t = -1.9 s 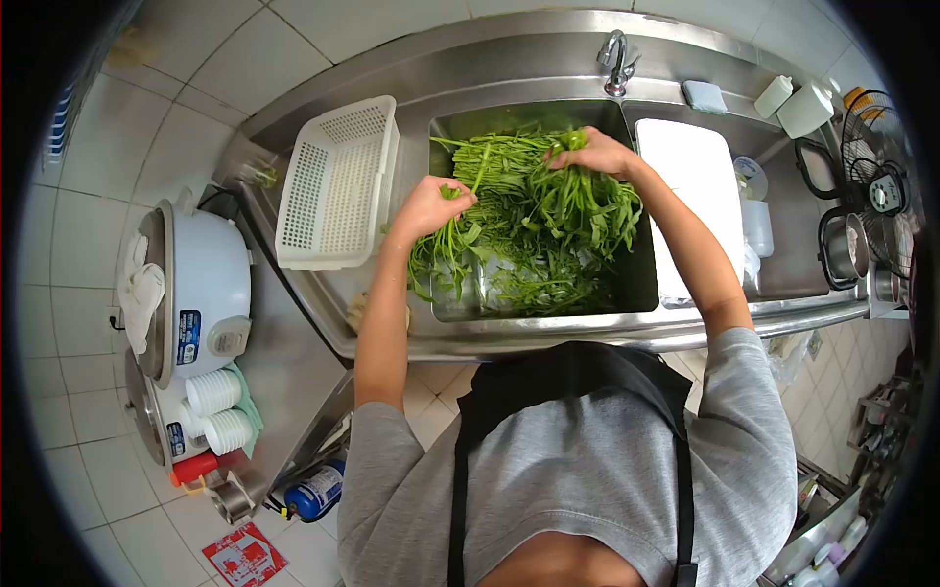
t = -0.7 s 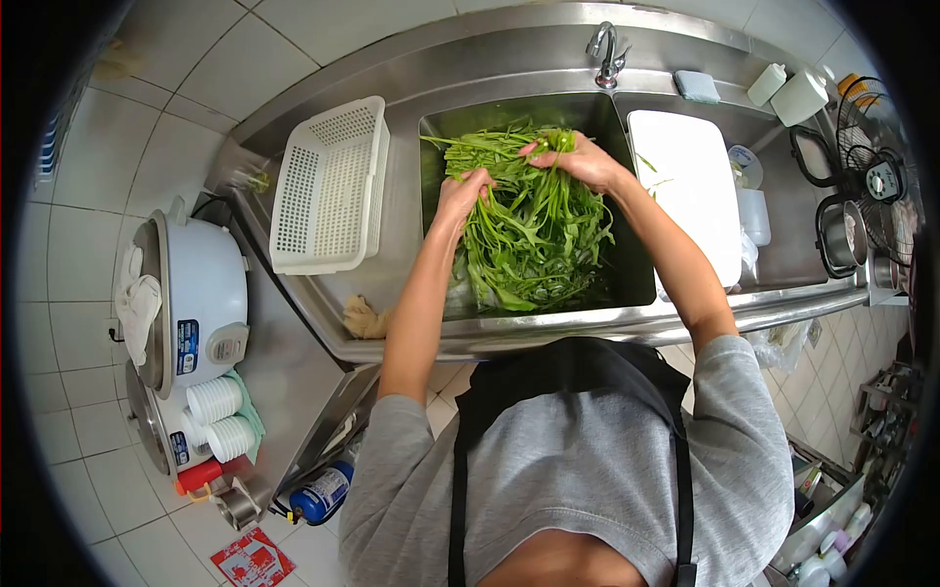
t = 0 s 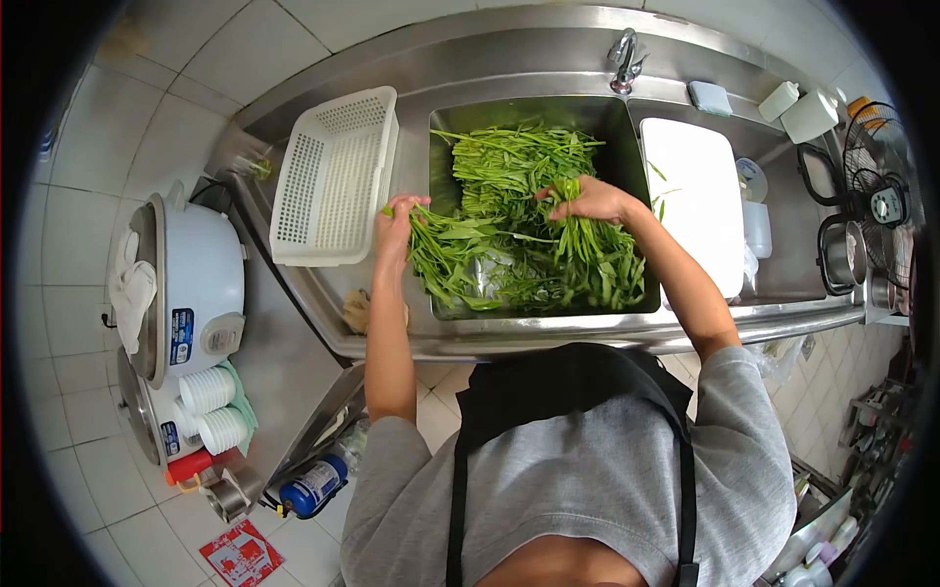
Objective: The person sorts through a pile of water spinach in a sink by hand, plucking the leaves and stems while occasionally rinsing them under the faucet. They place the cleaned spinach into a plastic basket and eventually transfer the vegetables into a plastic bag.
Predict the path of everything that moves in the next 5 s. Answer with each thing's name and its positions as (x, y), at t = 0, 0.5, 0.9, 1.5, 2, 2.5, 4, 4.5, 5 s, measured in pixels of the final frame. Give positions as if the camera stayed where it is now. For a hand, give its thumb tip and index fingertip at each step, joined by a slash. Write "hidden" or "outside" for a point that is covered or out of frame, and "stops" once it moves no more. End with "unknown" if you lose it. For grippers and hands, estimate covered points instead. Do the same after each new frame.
bunch of water spinach leaves: (438, 247) (434, 262) (463, 223) (599, 134) (606, 125) (605, 139) (575, 127) (570, 137) (570, 150)
bunch of water spinach stalks: (587, 232) (549, 154) (533, 127) hidden hidden hidden hidden hidden hidden
left hand: (411, 197)/(421, 202) (417, 213)/(419, 223) (469, 195)/(461, 196) (609, 114)/(602, 110) (602, 89)/(601, 97) (615, 93)/(609, 98) (539, 106)/(552, 109) (538, 126)/(548, 127) (538, 131)/(548, 131)
right hand: (551, 217)/(538, 198) (499, 142)/(507, 128) (498, 117)/(486, 99) (654, 71)/(654, 71) (582, 129)/(599, 107) (594, 118)/(582, 110) (609, 115)/(603, 127) (601, 150)/(597, 137) (567, 127)/(566, 114)

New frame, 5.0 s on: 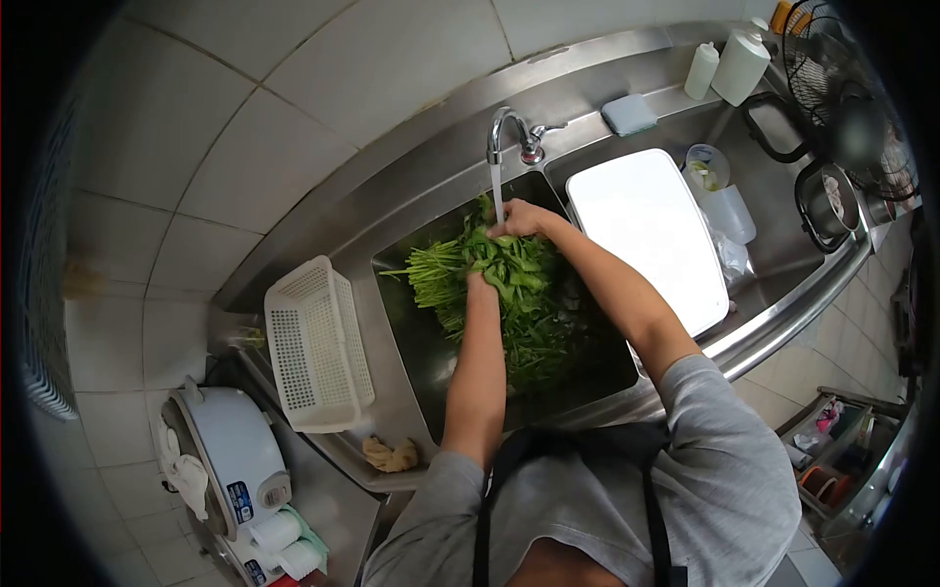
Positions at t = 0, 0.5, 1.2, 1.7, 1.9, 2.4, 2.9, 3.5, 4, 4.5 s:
bunch of water spinach leaves: (504, 252) (504, 248) (523, 227) (500, 244) (515, 240) (516, 258) (513, 245) (459, 232) (320, 260) (326, 273)
left hand: (469, 243)/(480, 237) (480, 217)/(490, 220) (485, 230)/(483, 239) (474, 227)/(482, 223) (479, 215)/(480, 214) (517, 226)/(509, 213) (505, 213)/(494, 201) (439, 225)/(436, 226) (267, 328)/(285, 317) (291, 327)/(290, 314)
right hand: (488, 239)/(486, 218) (506, 210)/(510, 217) (480, 231)/(491, 210) (514, 195)/(520, 187) (529, 220)/(528, 218) (507, 217)/(505, 216) (492, 217)/(494, 217) (460, 275)/(448, 222) (303, 292)/(279, 295) (287, 288)/(261, 268)

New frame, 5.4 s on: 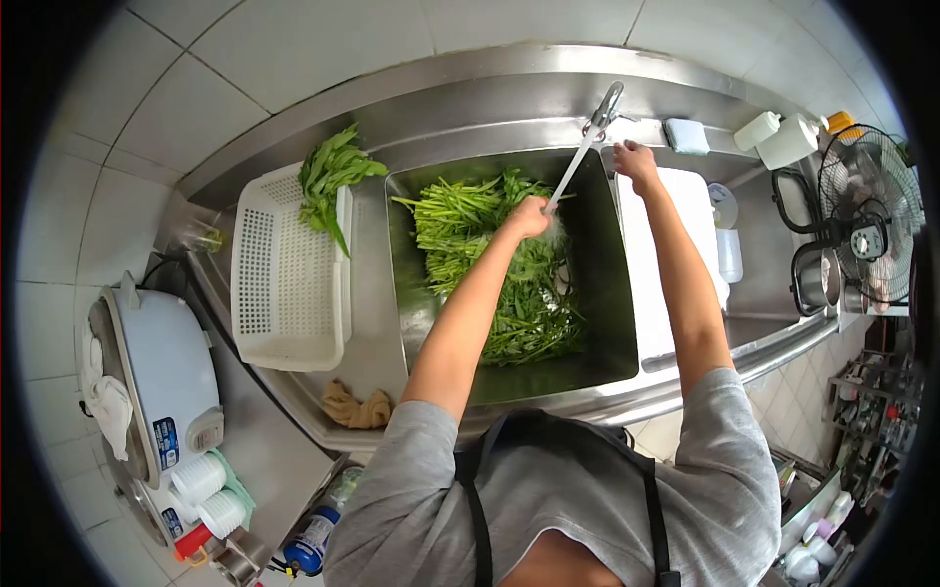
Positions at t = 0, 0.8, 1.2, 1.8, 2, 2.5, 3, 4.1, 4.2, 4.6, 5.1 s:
bunch of water spinach stalks: hidden hidden (487, 208) (497, 186) (510, 174) (521, 192) (570, 246) (584, 232) (586, 224) (547, 207) (558, 218)
bunch of water spinach leaves: hidden hidden hidden hidden hidden hidden (492, 268) (467, 274) (468, 273) (486, 288) (469, 296)
left hand: (545, 221)/(553, 205) (463, 227)/(458, 225) (469, 263)/(469, 259) (464, 184)/(451, 170) (466, 151)/(450, 136) (519, 227)/(503, 225) (494, 259)/(494, 243) (455, 227)/(459, 224) (456, 226)/(463, 224) (493, 236)/(499, 244) (456, 226)/(464, 235)
right hand: (614, 144)/(617, 144) (602, 151)/(604, 140) (460, 215)/(457, 184) (483, 195)/(477, 171) (491, 176)/(489, 162) (499, 201)/(498, 189) (537, 231)/(532, 207) (564, 216)/(558, 215) (565, 204)/(562, 201) (510, 188)/(517, 186) (525, 191)/(535, 202)

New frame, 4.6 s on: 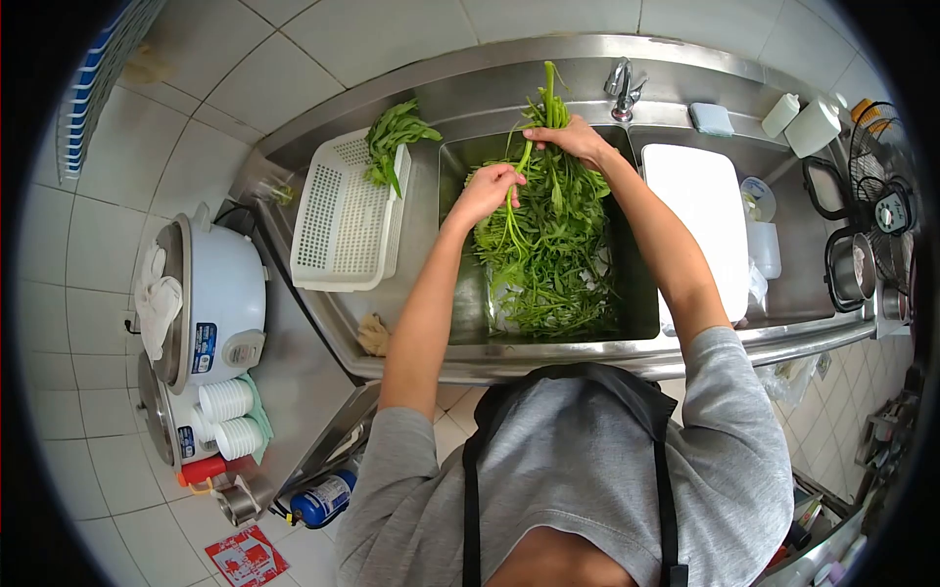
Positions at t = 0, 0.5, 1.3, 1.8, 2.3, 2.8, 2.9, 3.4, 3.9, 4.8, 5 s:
bunch of water spinach stalks: (561, 154) (572, 164) (574, 205) (574, 205) (600, 195) (566, 178) (559, 177) (587, 186) (604, 204) (593, 247) (592, 243)
bunch of water spinach leaves: (508, 220) (496, 231) (474, 255) (522, 260) (500, 242) (500, 244) (506, 248) (529, 261) (529, 271) (524, 289) (530, 287)
left hand: (514, 175)/(522, 184) (487, 169)/(494, 179) (466, 196)/(473, 209) (547, 230)/(534, 228) (506, 205)/(502, 211) (531, 204)/(527, 212) (539, 206)/(536, 215) (556, 225)/(554, 224) (552, 226)/(568, 239) (563, 254)/(554, 257) (570, 262)/(562, 257)
right hand: (528, 135)/(537, 138) (541, 140)/(552, 151) (542, 206)/(558, 213) (542, 180)/(539, 186) (571, 180)/(577, 183) (532, 165)/(546, 172) (526, 165)/(539, 171) (554, 165)/(564, 171) (571, 174)/(581, 182) (565, 220)/(567, 223) (562, 212)/(566, 219)

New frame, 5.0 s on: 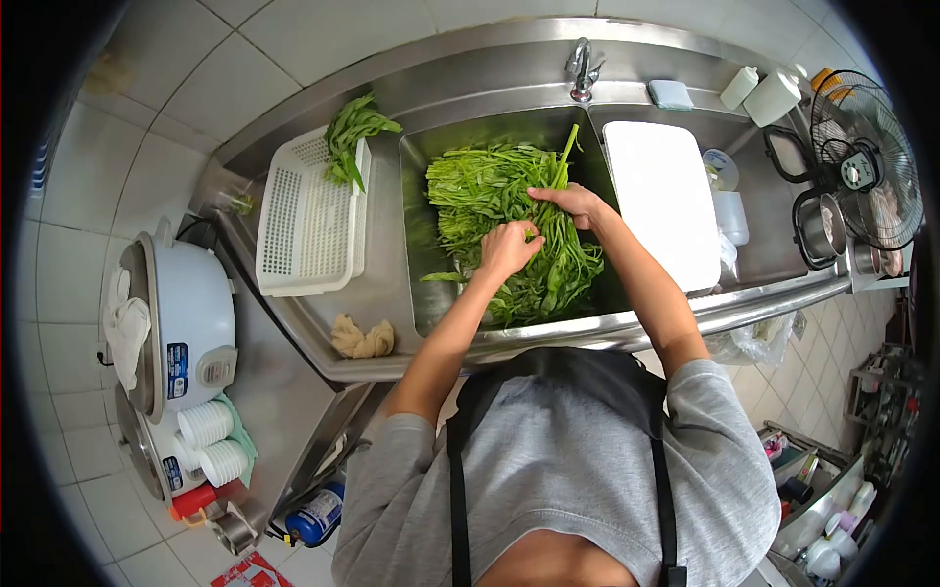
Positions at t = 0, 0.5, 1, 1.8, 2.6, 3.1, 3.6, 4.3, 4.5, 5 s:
bunch of water spinach stalks: (562, 220) (561, 203) (551, 200) (547, 201) (578, 194) (572, 193) (557, 189) (554, 165) (571, 155) (562, 195)
bunch of water spinach leaves: (504, 270) (485, 254) (488, 254) (481, 242) (449, 261) (482, 264) (488, 258) (495, 251) (475, 249) (465, 237)
left hand: (542, 241)/(533, 237) (518, 219)/(512, 223) (518, 209)/(522, 220) (504, 187)/(501, 192) (492, 236)/(484, 225) (518, 226)/(519, 229) (518, 210)/(521, 217) (484, 197)/(492, 205) (458, 193)/(463, 200) (446, 173)/(453, 179)
right hand: (531, 192)/(534, 199) (533, 180)/(536, 177) (528, 174)/(529, 181) (520, 181)/(523, 176) (551, 164)/(557, 170) (536, 160)/(546, 175) (537, 158)/(538, 163) (538, 139)/(535, 142) (552, 134)/(550, 137) (541, 186)/(542, 187)

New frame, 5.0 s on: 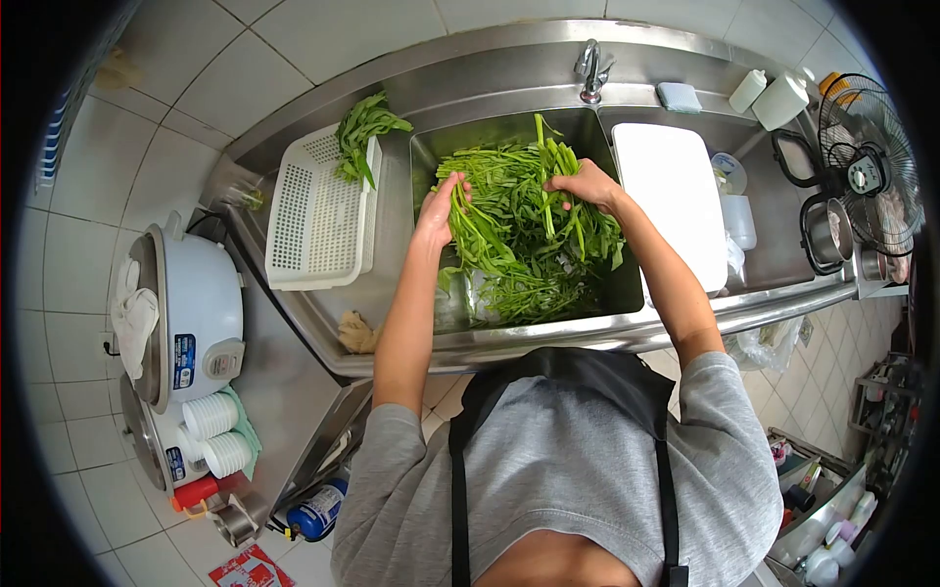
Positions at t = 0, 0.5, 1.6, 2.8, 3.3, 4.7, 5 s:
bunch of water spinach stalks: (570, 195) (572, 193) (588, 209) (732, 246) (656, 180) (671, 212) (634, 207)
bunch of water spinach leaves: (473, 235) (481, 239) (514, 266) (651, 232) (531, 211) (589, 213) (516, 214)
left hand: (455, 172)/(462, 177) (488, 182)/(496, 186) (550, 235)/(540, 233) (694, 233)/(690, 223) (583, 183)/(580, 191) (641, 181)/(639, 184) (559, 179)/(553, 184)
right hand: (549, 186)/(550, 187) (554, 182)/(552, 184) (563, 165)/(565, 181) (760, 199)/(741, 201) (636, 144)/(635, 150) (656, 178)/(658, 184) (622, 176)/(615, 172)

